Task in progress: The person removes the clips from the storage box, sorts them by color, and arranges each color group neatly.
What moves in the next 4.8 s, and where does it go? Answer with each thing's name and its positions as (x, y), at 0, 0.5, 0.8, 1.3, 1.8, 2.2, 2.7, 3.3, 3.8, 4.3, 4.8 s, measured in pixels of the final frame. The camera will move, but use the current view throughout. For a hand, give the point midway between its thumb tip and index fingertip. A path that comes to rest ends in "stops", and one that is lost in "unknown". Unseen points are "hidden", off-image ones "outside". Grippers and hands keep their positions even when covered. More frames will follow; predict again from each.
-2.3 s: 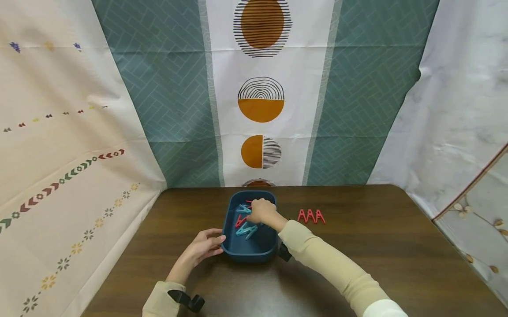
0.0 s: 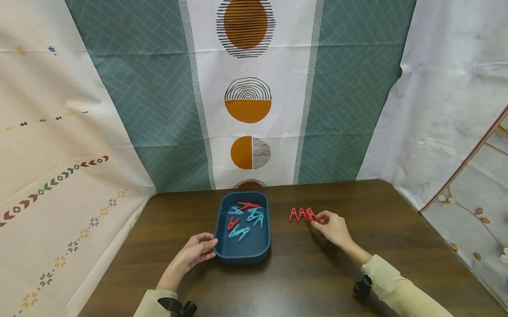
red clothes clip: (315, 217) (326, 217) (326, 216) (321, 213) stops
right hand: (313, 221) (325, 223) (324, 223) (321, 221) (323, 219) (320, 213) (290, 205) (259, 202) (247, 207) stops

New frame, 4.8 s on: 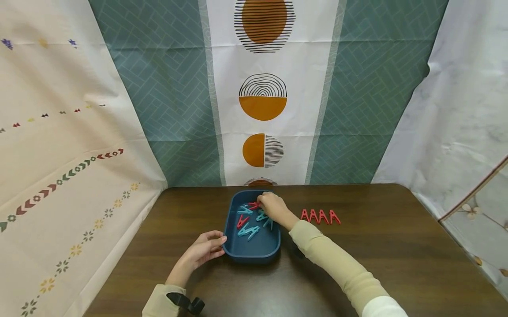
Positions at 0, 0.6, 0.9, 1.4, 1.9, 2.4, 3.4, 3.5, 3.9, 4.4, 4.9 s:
red clothes clip: (257, 203) (266, 212) (273, 210) (276, 214) (289, 212) (325, 212) (347, 216) stops
right hand: (257, 206) (265, 207) (274, 207) (277, 209) (292, 208) (328, 214) (350, 222) (350, 222) (350, 221) (349, 213) (341, 210)

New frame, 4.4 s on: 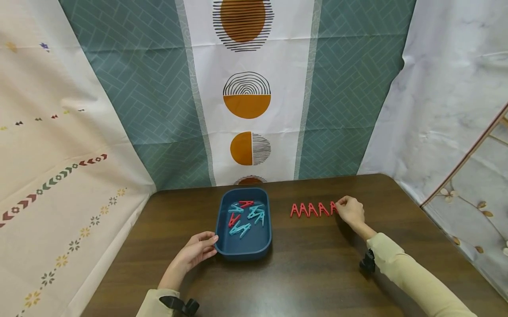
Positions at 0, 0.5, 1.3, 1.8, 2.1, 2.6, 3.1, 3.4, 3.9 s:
red clothes clip: (233, 220) (233, 220) (233, 220) (233, 220) (233, 220) (233, 220) (232, 221) (234, 219) (239, 209)
right hand: (336, 205) (328, 203) (295, 200) (266, 200) (253, 205) (236, 215) (233, 219) (234, 217) (241, 211)

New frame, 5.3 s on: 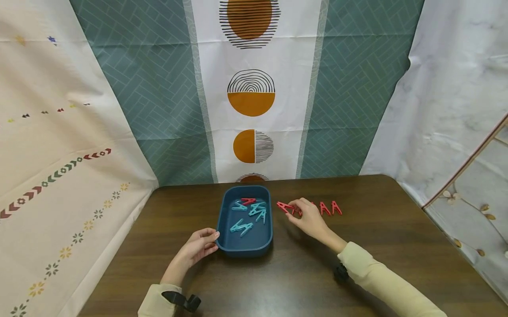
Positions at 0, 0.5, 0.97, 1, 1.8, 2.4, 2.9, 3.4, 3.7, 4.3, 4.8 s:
red clothes clip: (285, 207) (300, 208) (319, 208) (320, 208) (348, 208) (351, 208) (349, 208) (347, 208) (346, 207) hidden hidden
right hand: (285, 212) (301, 214) (319, 214) (320, 214) (346, 213) (350, 217) (351, 215) (349, 214) (348, 212) (338, 196) (319, 193)

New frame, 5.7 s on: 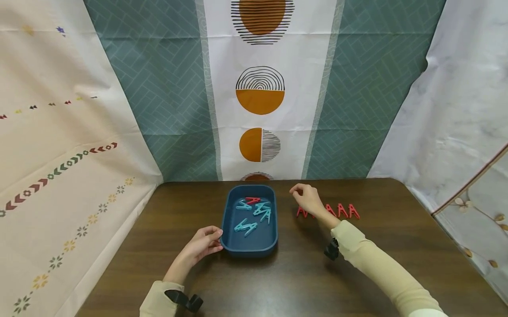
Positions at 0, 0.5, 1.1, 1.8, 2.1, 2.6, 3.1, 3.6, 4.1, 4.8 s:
right hand: (290, 192) (276, 193) (257, 192) (246, 199) (245, 202) (243, 208) (245, 205) (247, 213) (246, 209) (256, 208)

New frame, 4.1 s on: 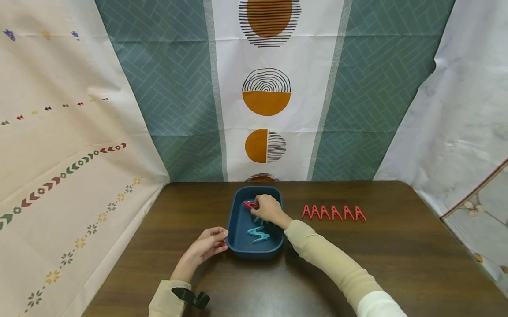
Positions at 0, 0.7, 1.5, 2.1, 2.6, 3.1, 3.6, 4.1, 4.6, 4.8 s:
red clothes clip: (250, 204) (260, 205) (275, 208) (288, 209) (299, 210) (314, 212) (330, 218) (351, 210) (371, 209) (375, 211)
right hand: (251, 210) (261, 209) (275, 214) (288, 215) (300, 215) (315, 218) (331, 223) (352, 214) (369, 216) (372, 219)

